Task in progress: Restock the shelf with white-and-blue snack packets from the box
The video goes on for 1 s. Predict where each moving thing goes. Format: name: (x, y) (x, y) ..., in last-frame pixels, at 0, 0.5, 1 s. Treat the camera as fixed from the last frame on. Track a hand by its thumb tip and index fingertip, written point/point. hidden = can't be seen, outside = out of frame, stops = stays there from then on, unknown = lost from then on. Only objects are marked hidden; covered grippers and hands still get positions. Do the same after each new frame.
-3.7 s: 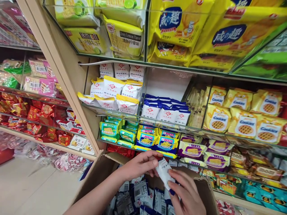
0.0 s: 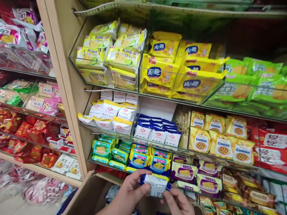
white-and-blue snack packet: (156, 185) (155, 184) (194, 171)
left hand: (151, 186)/(152, 175) (150, 174)/(152, 159) (143, 169)/(154, 162)
right hand: (166, 191)/(165, 191) (166, 206)/(168, 194) (190, 184)/(197, 170)

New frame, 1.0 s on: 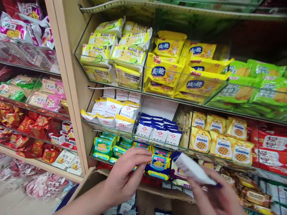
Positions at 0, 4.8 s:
white-and-blue snack packet: (194, 170) (177, 136)
right hand: (189, 182)/(196, 169) (141, 123)/(136, 120)

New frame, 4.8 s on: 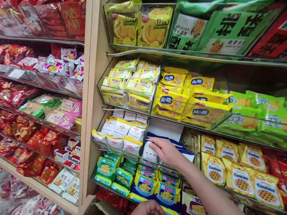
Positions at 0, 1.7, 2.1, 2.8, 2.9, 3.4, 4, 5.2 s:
white-and-blue snack packet: hidden hidden outside outside outside outside (170, 156) (172, 157)

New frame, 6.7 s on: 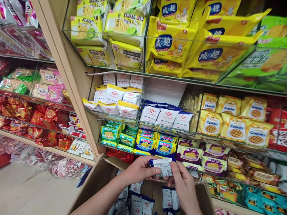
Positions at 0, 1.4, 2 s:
white-and-blue snack packet: (162, 167) (202, 135) (178, 121)
left hand: (161, 172)/(164, 162) (154, 161)/(157, 160) (165, 117)/(167, 110)
right hand: (171, 165)/(166, 165) (206, 146)/(210, 131) (187, 115)/(177, 117)

